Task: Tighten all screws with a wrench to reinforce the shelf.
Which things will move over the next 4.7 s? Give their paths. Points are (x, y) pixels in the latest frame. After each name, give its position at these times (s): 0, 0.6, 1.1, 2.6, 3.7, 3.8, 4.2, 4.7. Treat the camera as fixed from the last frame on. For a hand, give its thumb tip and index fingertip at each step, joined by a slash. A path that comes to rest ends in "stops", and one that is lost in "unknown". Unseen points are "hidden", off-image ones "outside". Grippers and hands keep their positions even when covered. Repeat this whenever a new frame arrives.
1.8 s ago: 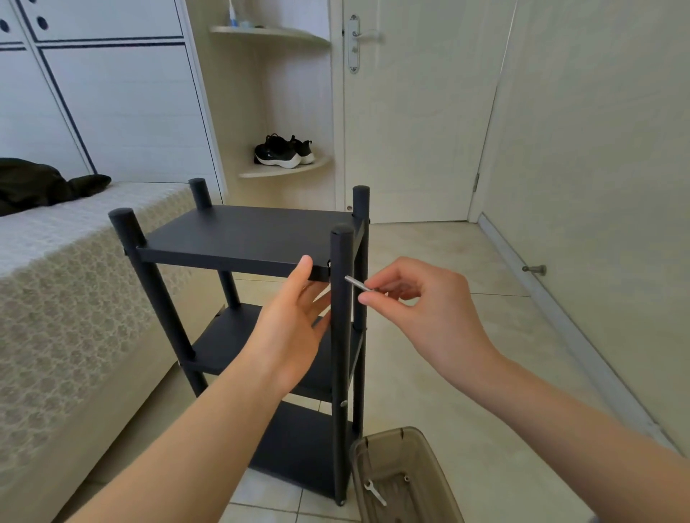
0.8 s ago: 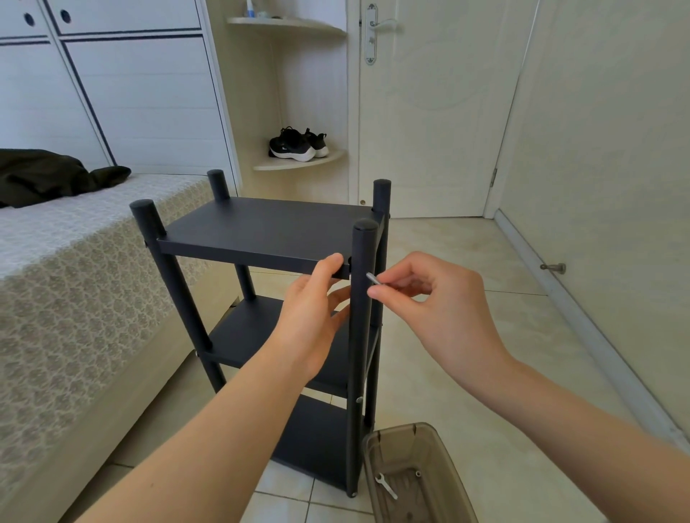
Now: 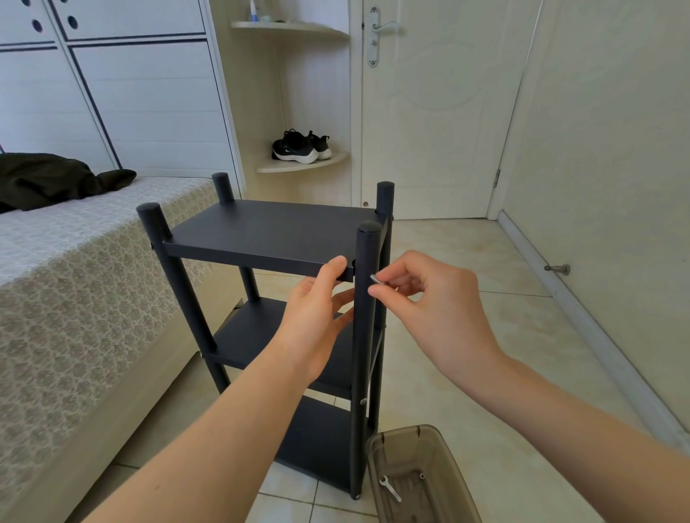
left hand: (342, 257)/(347, 270) (342, 258)/(355, 269) (343, 258)/(351, 269) (344, 257)/(353, 269) (345, 255)/(363, 268) (346, 253)/(360, 267) (347, 255)/(359, 263) (356, 256)/(333, 264)
right hand: (370, 286)/(374, 281) (368, 281)/(372, 276) (370, 282)/(372, 279) (363, 281)/(377, 277) (375, 271)/(377, 275) (373, 271)/(377, 276) (371, 268)/(377, 238) (371, 278)/(367, 242)

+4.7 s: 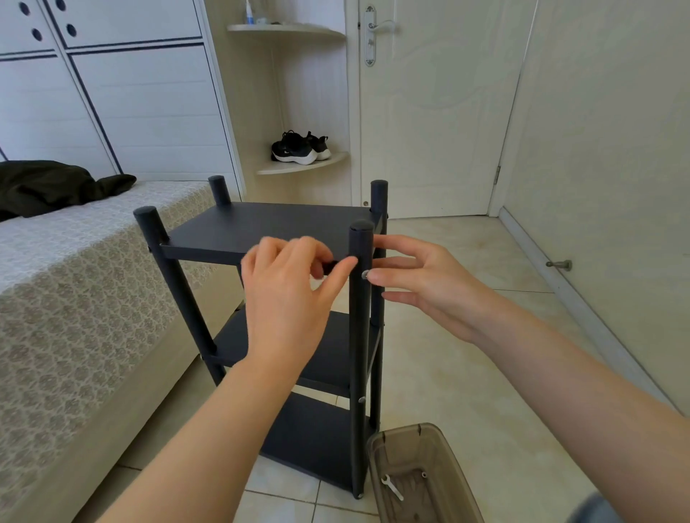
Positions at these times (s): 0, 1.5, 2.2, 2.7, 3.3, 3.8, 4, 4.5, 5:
black three-tier shelf rack: (289, 339) (291, 336) (287, 338) (288, 341) (295, 346) (299, 340) (309, 333) (324, 335) (335, 330)
translucent brown plastic bin: (424, 480) (424, 480) (424, 480) (424, 480) (424, 480) (424, 480) (424, 480) (424, 480) (448, 459)
left hand: (349, 256)/(328, 264) (373, 266)/(361, 245) (372, 268)/(352, 231) (370, 265)/(349, 235) (371, 265)/(348, 236) (367, 263)/(349, 244) (371, 262)/(352, 247) (365, 262)/(348, 255) (362, 260)/(346, 258)
right hand: (365, 277)/(361, 242) (363, 248)/(347, 255) (374, 253)/(365, 252) (406, 316)/(403, 314) (414, 417)/(411, 418) (421, 457)/(419, 457) (417, 467)/(419, 471) (420, 471)/(413, 470) (446, 449)/(439, 453)

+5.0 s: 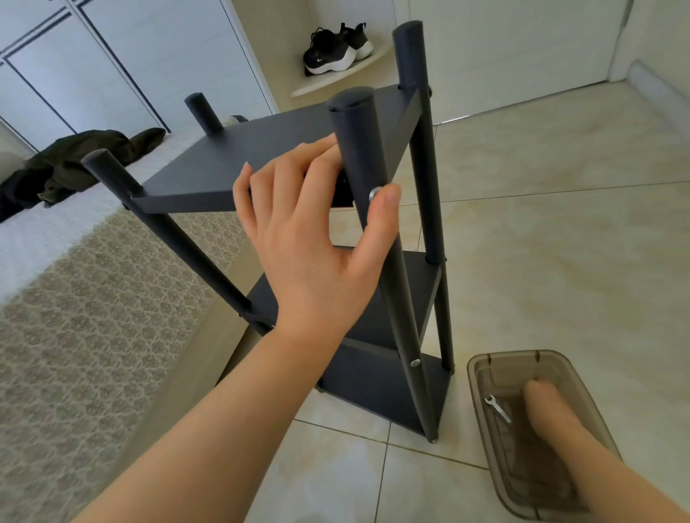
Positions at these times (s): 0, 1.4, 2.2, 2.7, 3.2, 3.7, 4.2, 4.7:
black three-tier shelf rack: (345, 293) (300, 304) (265, 283) (214, 292) (152, 318) (130, 354) (193, 349) (286, 346)
translucent brown plastic bin: (542, 434) (511, 393) stops
left hand: (371, 175)/(354, 177) (404, 166)/(373, 144) (297, 128)/(293, 116) (148, 97)/(165, 102) (65, 122)/(32, 117) outside (73, 233)/(57, 247) (166, 339)/(174, 322)
right hand: (539, 398)/(529, 401) (476, 215)/(451, 235) (333, 189)/(314, 211) (246, 159)/(235, 190) (182, 152)/(189, 181) (136, 168)/(132, 193) (151, 203)/(163, 220) (227, 275)/(229, 282)

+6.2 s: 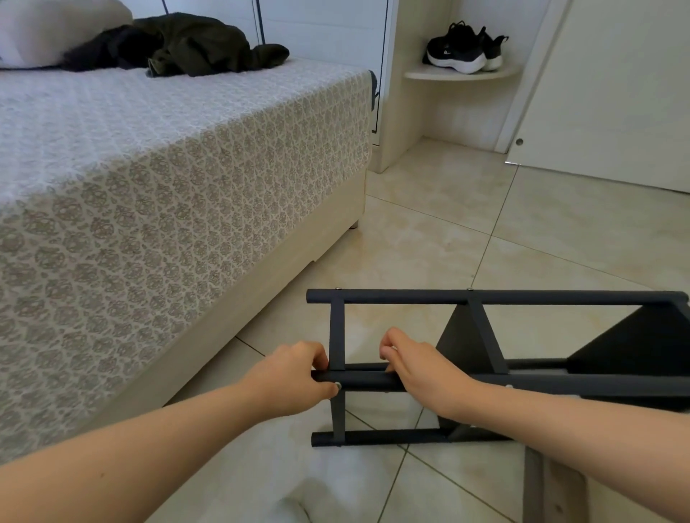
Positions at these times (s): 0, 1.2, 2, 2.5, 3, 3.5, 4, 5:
black three-tier shelf rack: (472, 361) (467, 348) (453, 330) (445, 329) (445, 330) (440, 327) (440, 329) (448, 329)
small metal nut: hidden hidden hidden (352, 277) (340, 277) (339, 279) (338, 279) (355, 373)
left hand: (338, 382)/(326, 372) (343, 378)/(366, 333) (344, 379)/(359, 322) (343, 381)/(360, 316) (350, 381)/(362, 316) (353, 383)/(351, 312) (353, 382)/(355, 325) (352, 380)/(354, 325)
right hand: (385, 347)/(385, 361) (376, 338)/(378, 351) (350, 370)/(342, 372) (350, 261)/(357, 285) (337, 262)/(341, 285) (336, 264)/(340, 287) (335, 264)/(340, 286) (346, 365)/(356, 372)

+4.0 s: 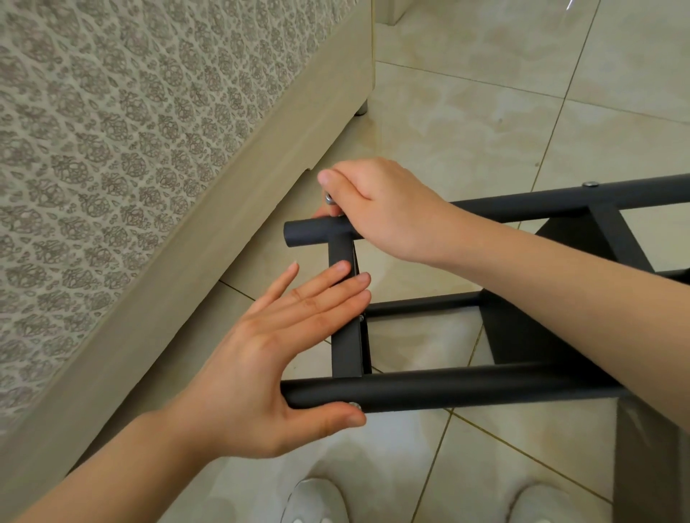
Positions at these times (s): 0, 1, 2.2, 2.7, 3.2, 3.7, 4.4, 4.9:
black three-tier shelf rack: (555, 291) (571, 288) (562, 292) (566, 291) stops
small metal nut: (330, 198) (376, 358) hidden hidden hidden hidden hidden hidden
right hand: (322, 169)/(334, 212) (361, 345)/(377, 358) (354, 353)/(340, 358) (357, 360)/(344, 369) (349, 362)/(343, 378) (355, 362)/(353, 372) (349, 363)/(344, 375) (358, 360)/(358, 374)

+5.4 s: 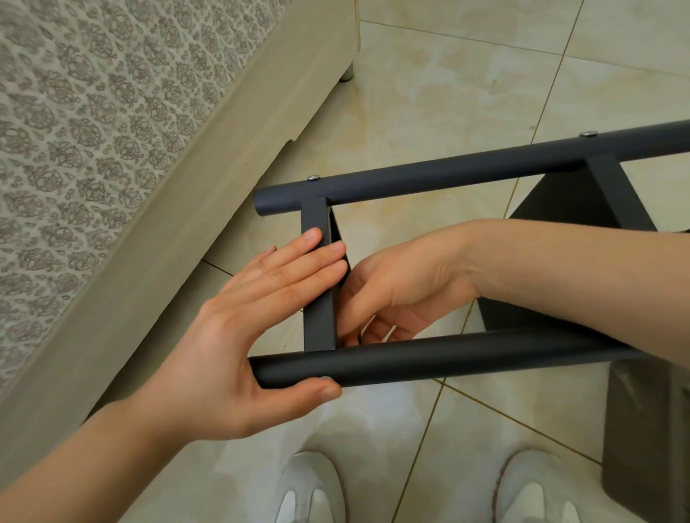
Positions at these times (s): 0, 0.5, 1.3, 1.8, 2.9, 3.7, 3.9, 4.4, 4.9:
black three-tier shelf rack: (558, 250) (558, 251) (557, 250) (558, 250) (555, 256) (611, 317) (630, 313) (613, 309) (578, 243)
silver bolt: (326, 377) (326, 378) (327, 377) (326, 377) hidden hidden hidden (326, 328) (222, 161)
left hand: (349, 368)/(340, 260) (348, 365)/(338, 261) (349, 364)/(339, 259) (348, 364)/(341, 260) (348, 369)/(344, 260) (334, 392)/(287, 296) (323, 364)/(322, 301) (319, 322)/(301, 267) (137, 109)/(188, 98)
right hand: (329, 339)/(323, 353) (326, 338)/(330, 356) (332, 333)/(327, 348) (330, 338)/(323, 354) (348, 328)/(334, 350) (512, 343)/(474, 322) (542, 344)/(491, 319) (544, 309)/(528, 280) (523, 166)/(487, 132)

